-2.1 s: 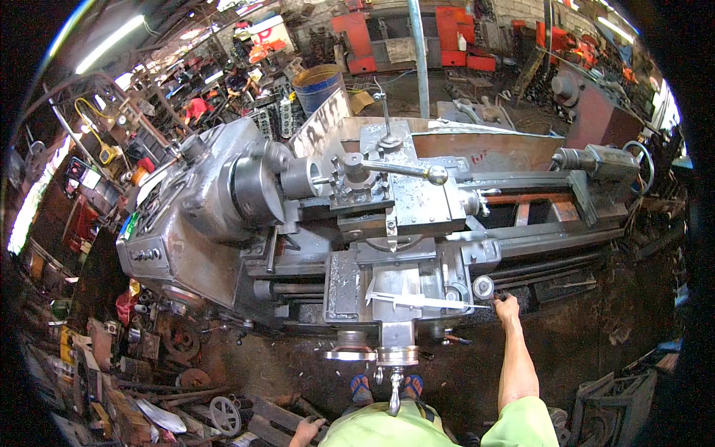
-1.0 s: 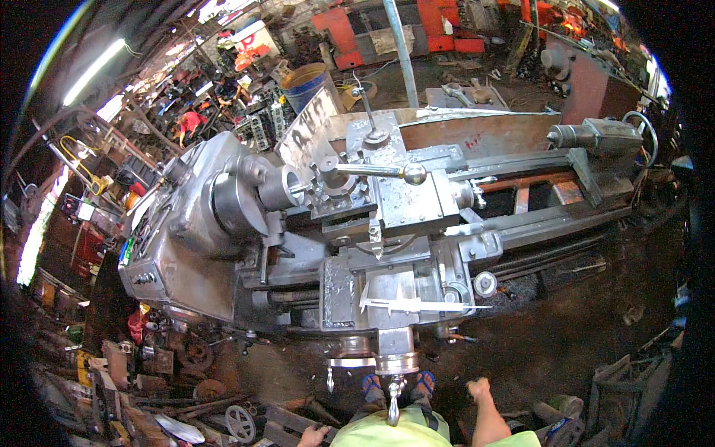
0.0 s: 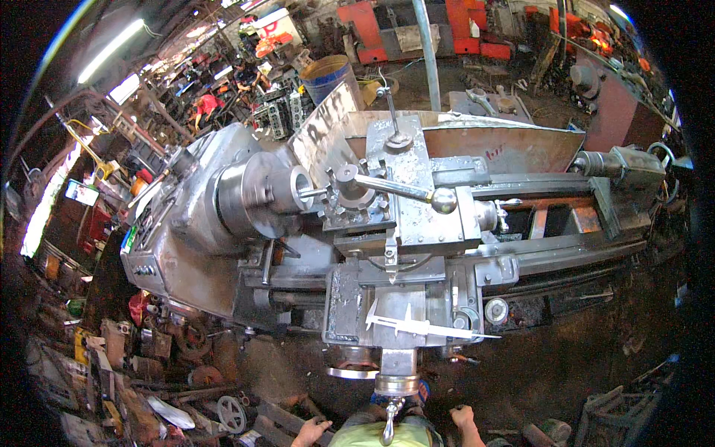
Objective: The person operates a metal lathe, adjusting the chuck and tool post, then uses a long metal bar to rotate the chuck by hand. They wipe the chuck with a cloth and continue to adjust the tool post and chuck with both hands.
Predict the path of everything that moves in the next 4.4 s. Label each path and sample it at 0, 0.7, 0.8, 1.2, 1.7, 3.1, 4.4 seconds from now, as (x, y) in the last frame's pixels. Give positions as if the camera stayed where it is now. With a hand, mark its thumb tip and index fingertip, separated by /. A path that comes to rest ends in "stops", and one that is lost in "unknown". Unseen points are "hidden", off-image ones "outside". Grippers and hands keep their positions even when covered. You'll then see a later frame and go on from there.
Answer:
left hand: (331, 422)/(328, 420) (333, 421)/(321, 419) (333, 421)/(320, 419) (333, 421)/(318, 419) (335, 422)/(324, 418) (281, 379)/(276, 378) (165, 253)/(149, 247)
right hand: (450, 411)/(456, 410) (448, 412)/(458, 409) (448, 411)/(458, 408) (453, 408)/(461, 406) (457, 408)/(462, 408) (443, 393)/(442, 390) (406, 407)/(413, 405)

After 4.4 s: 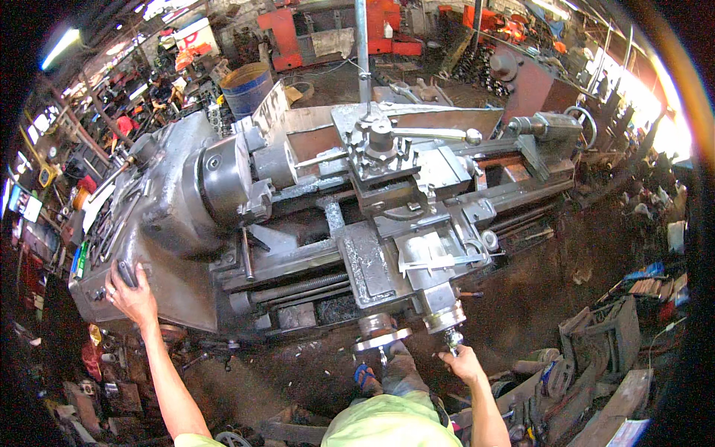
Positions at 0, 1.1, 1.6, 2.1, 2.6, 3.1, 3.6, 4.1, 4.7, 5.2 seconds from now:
long lathe control lever with black knob: hidden (494, 269) (492, 286) stops
right hand: (440, 356)/(442, 354) (494, 282)/(496, 281) (486, 309)/(497, 296) (470, 358)/(480, 352) (465, 362)/(472, 356) (460, 372)/(465, 368) (462, 370)/(468, 366) (464, 330)/(451, 334) (455, 336)/(441, 334) (435, 368)/(441, 350)

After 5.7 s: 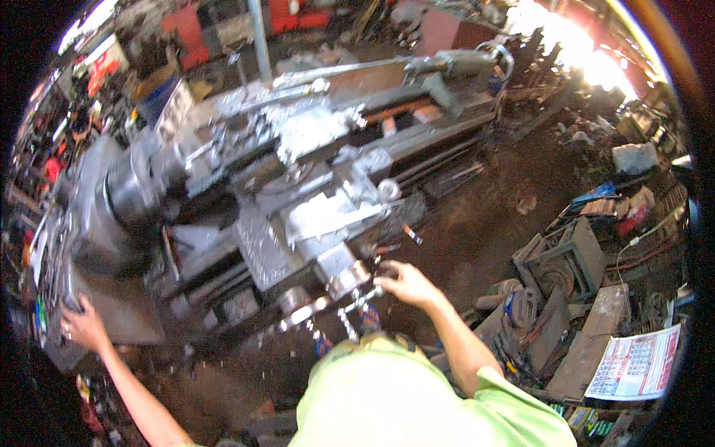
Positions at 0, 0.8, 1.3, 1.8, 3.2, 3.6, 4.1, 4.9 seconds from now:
right hand: (375, 282)/(383, 268) (364, 301)/(367, 278) (365, 294)/(365, 279) (367, 291)/(366, 279) (369, 291)/(369, 282) (369, 291)/(370, 284) (368, 293)/(371, 286) (375, 291)/(387, 268)

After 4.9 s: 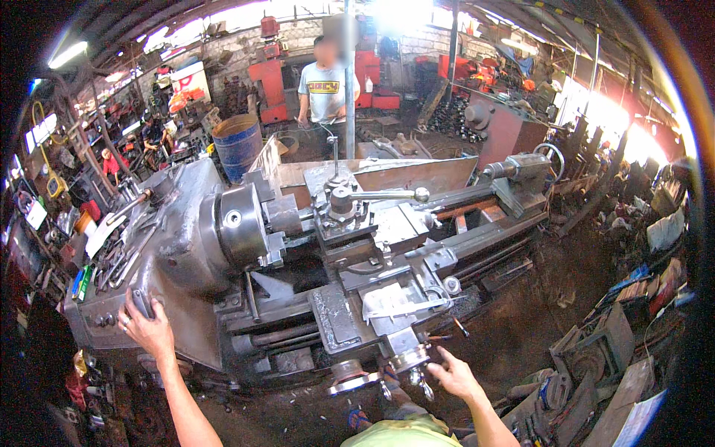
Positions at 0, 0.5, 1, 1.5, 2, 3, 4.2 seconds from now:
right hand: (430, 368)/(441, 351) (413, 383)/(405, 366) stops

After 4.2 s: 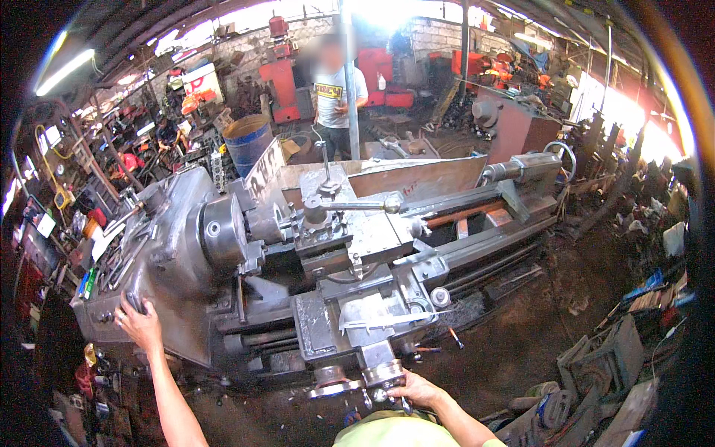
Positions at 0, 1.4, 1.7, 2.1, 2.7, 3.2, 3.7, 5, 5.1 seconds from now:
right hand: (386, 394)/(384, 374) (388, 391)/(386, 372) (388, 390)/(386, 371) (388, 390)/(387, 371) (389, 390)/(386, 371) (390, 391)/(387, 372) (391, 389)/(388, 371) (434, 428)/(441, 420) (434, 429)/(442, 422)

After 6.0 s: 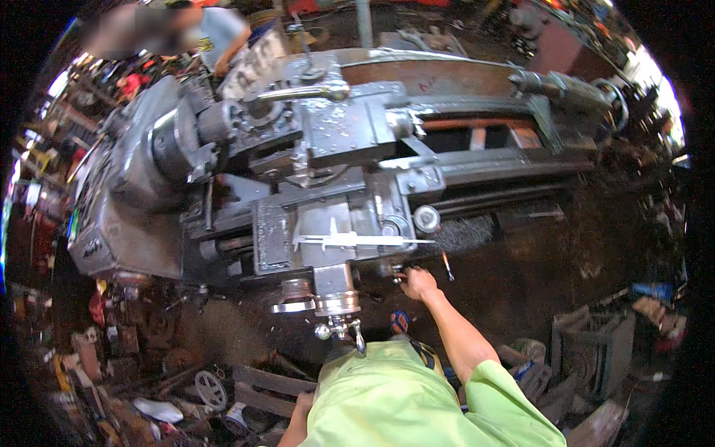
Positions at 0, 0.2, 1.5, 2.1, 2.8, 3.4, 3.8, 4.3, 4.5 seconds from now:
chrome cross-slide crank with dial: (338, 324) (338, 324) (338, 324) (339, 327) (373, 334) stops
steel carriage handwheel: (295, 305) (295, 305) (298, 305) (297, 306) (305, 307) (309, 309) (296, 303) (286, 300) (310, 308)
left hand: (318, 386)/(313, 389) (323, 393)/(318, 397) (354, 316)/(357, 319) (359, 321)/(361, 321) (364, 314)/(363, 319) (320, 315)/(317, 317) (355, 322)/(357, 327) (327, 333)/(333, 334) (360, 323)/(361, 325)
right hand: (403, 284)/(406, 276) (404, 282)/(407, 276) (396, 352)/(403, 343) (332, 363)/(332, 353) (379, 345)/(388, 341) (423, 364)/(437, 359) (425, 384)/(429, 381) (422, 363)/(433, 359) (414, 369)/(427, 367)

